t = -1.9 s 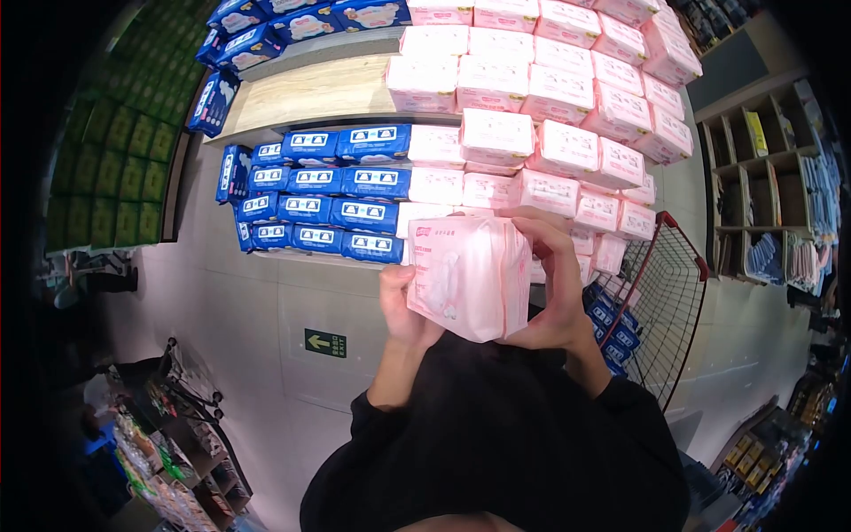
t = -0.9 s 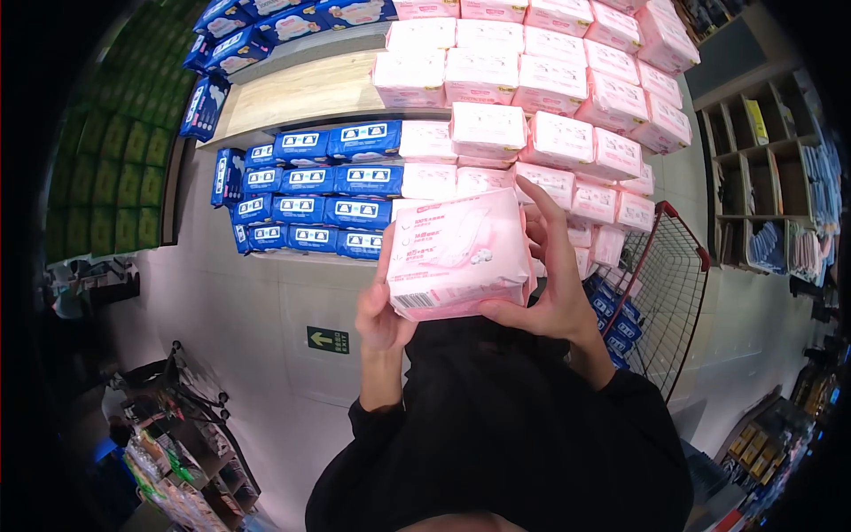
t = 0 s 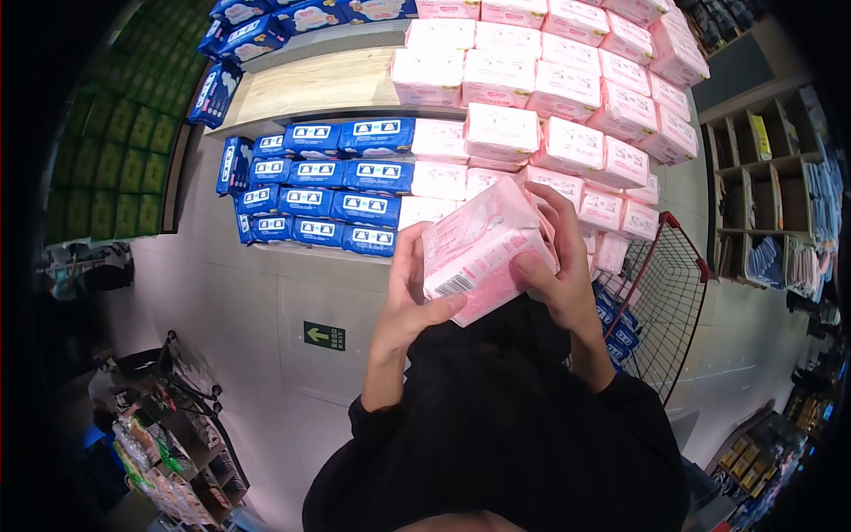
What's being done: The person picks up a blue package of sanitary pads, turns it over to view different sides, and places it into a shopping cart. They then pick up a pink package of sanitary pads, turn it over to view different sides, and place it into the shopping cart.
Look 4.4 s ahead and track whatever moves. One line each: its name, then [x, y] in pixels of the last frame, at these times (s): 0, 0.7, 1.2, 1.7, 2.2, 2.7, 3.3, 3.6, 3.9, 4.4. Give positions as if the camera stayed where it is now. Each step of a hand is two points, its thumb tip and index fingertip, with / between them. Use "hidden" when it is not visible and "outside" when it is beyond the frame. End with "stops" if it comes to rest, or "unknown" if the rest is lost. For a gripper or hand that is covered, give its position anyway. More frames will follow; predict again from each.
pink sanitary pad package: [487, 250] [450, 257] [439, 265] [446, 289] [480, 296] [483, 279] [468, 278] [459, 322] [452, 275] [465, 299]
left hand: [463, 302]/[437, 221] [466, 310]/[460, 249] [418, 288]/[440, 247] [386, 253]/[453, 242] [414, 269]/[432, 242] [467, 311]/[436, 226] [437, 295]/[420, 226] [392, 273]/[456, 258] [428, 257]/[510, 287] [426, 267]/[473, 271]
right hand: [512, 260]/[529, 188] [482, 294]/[482, 234] [495, 297]/[489, 238] [497, 302]/[481, 257] [502, 323]/[516, 250] [496, 298]/[506, 230] [496, 304]/[496, 231] [492, 312]/[482, 238] [486, 310]/[473, 228] [494, 339]/[486, 237]

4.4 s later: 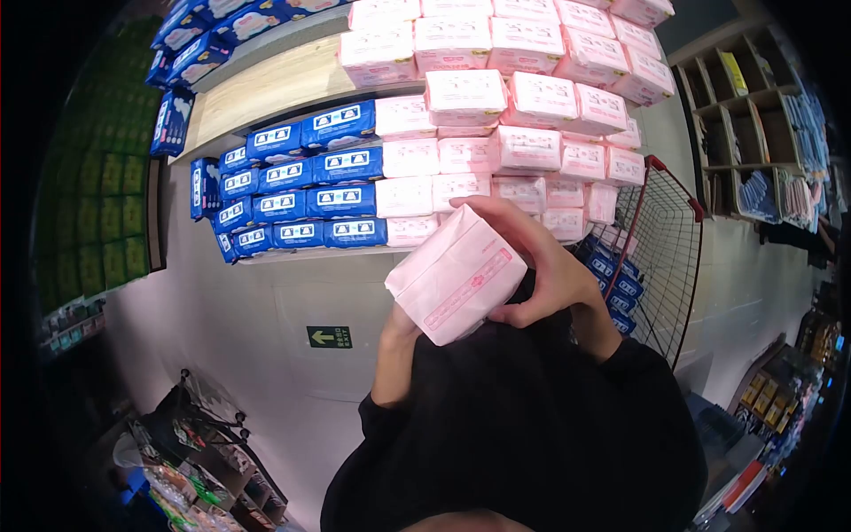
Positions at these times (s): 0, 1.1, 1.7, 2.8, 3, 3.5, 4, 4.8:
pink sanitary pad package: [456, 275] [650, 272] [615, 250] [641, 256] stops
pink sanitary pad package: [465, 97] [465, 97] [465, 97] [437, 109] [439, 174] [464, 247] [492, 241] [495, 255]
left hand: [409, 248]/[460, 244] [588, 238]/[586, 240] [601, 237]/[604, 227] [425, 140]/[397, 91] [420, 210]/[384, 122] [402, 240]/[409, 179] [432, 226]/[428, 165] [414, 216]/[450, 189]
right hand: [493, 313]/[464, 204] [663, 273]/[654, 276] [637, 256]/[639, 271] [553, 184]/[574, 158] [482, 219]/[500, 119] [506, 245]/[475, 176] [529, 259]/[521, 170] [487, 310]/[525, 175]

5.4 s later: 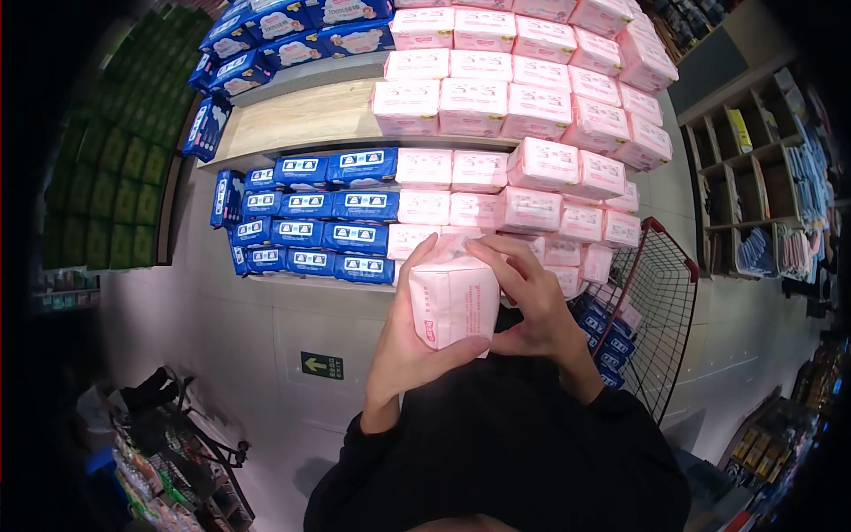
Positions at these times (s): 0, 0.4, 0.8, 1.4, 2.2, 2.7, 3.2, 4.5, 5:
pink sanitary pad package: [453, 298] [453, 291] [470, 278] [460, 322] [450, 302] [479, 288] [477, 286] [468, 290] [499, 312]
left hand: [484, 343]/[432, 237] [483, 331]/[424, 238] [481, 329]/[419, 251] [434, 363]/[423, 274] [434, 331]/[394, 285] [459, 320]/[403, 229] [456, 322]/[407, 228] [413, 282]/[428, 235] [490, 344]/[459, 267]
right hand: [473, 329]/[471, 246] [475, 321]/[467, 242] [458, 321]/[504, 235] [475, 350]/[478, 262] [483, 345]/[488, 252] [533, 285]/[523, 217] [534, 282]/[522, 214] [487, 340]/[516, 239] [516, 355]/[530, 267]

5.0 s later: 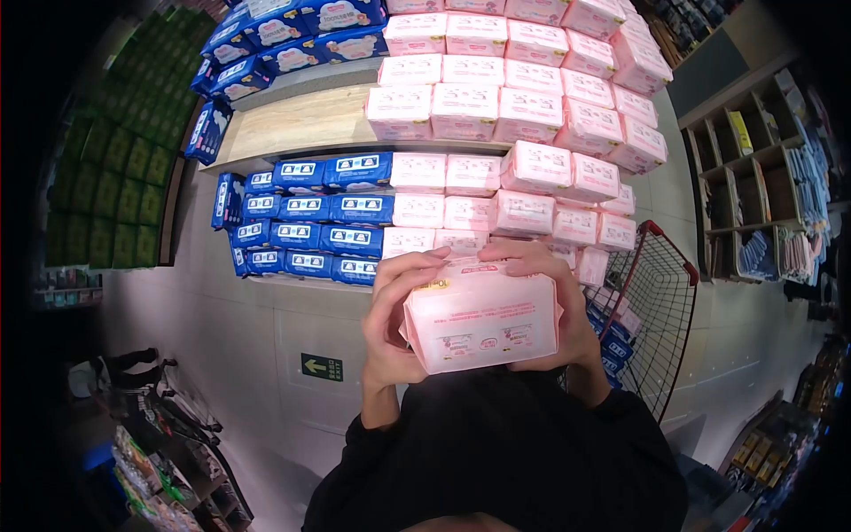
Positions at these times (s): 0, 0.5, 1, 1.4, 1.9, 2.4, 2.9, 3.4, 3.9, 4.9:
pink sanitary pad package: [480, 314] [485, 315] [449, 283] [467, 277] [470, 275] [462, 287] [478, 275] [459, 278] [450, 274] [464, 292]
left hand: [472, 345]/[438, 269] [475, 344]/[447, 281] [412, 289]/[406, 231] [391, 300]/[403, 223] [408, 276]/[427, 235] [422, 290]/[425, 241] [474, 337]/[437, 241] [436, 302]/[415, 253] [418, 298]/[399, 257] [393, 268]/[424, 248]
right hand: [496, 356]/[507, 269] [496, 353]/[513, 279] [488, 362]/[509, 238] [492, 327]/[514, 211] [496, 319]/[502, 223] [497, 286]/[496, 282] [510, 274]/[512, 211] [494, 287]/[484, 233] [485, 293]/[478, 231] [484, 284]/[488, 235]

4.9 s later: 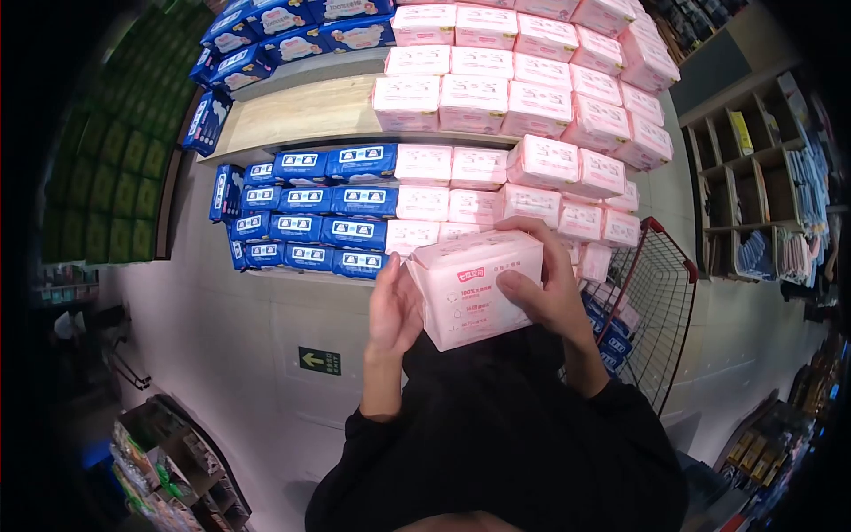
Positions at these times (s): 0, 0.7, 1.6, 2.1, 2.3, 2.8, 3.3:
pink sanitary pad package: [477, 287] [468, 278] [465, 285] [589, 321] [662, 314] [615, 281] [611, 278]
left hand: [403, 262]/[432, 242] [477, 353]/[424, 233] [459, 324]/[427, 249] [552, 332]/[586, 320] [582, 319]/[603, 306] [567, 318]/[579, 308] [554, 287]/[565, 276]
right hand: [499, 279]/[502, 230] [514, 239]/[490, 215] [490, 314]/[517, 243] [606, 323]/[601, 308] [673, 323]/[666, 319] [616, 270]/[624, 293] [620, 283]/[622, 289]

